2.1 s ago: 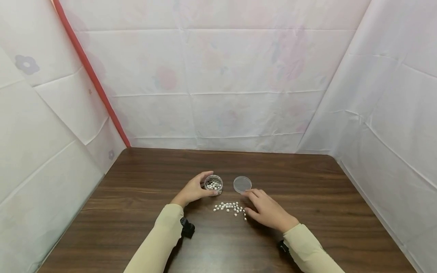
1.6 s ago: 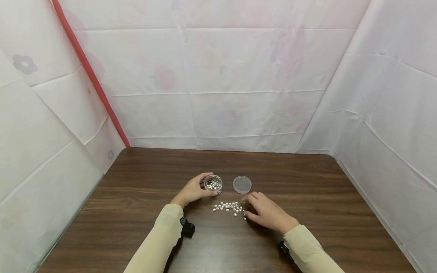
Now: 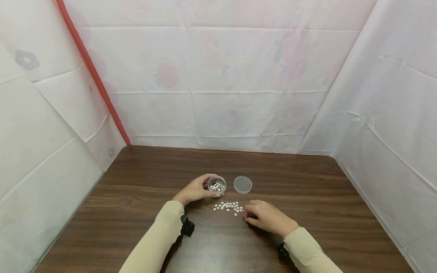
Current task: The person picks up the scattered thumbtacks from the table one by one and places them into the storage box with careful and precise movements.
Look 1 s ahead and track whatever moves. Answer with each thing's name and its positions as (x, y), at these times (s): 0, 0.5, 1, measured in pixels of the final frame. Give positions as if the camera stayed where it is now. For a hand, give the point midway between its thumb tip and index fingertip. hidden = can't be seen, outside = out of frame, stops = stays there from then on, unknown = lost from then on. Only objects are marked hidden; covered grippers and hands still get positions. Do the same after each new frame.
silver thumbtack: (244, 218) (249, 213) (248, 201)
right hand: (240, 221) (244, 214) (243, 202)

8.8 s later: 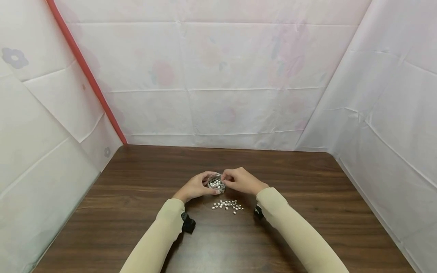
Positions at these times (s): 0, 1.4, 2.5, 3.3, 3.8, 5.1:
silver thumbtack: (236, 201) (235, 200) (236, 198) (232, 189) (225, 182) hidden
right hand: (216, 183) (229, 199) (231, 200) (227, 191) (220, 185) (224, 191)

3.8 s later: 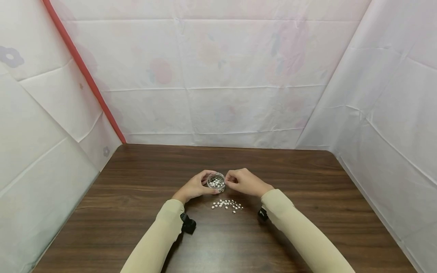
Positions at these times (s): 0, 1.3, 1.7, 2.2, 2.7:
right hand: (220, 184) (224, 191) (228, 197) (233, 205) (234, 206)

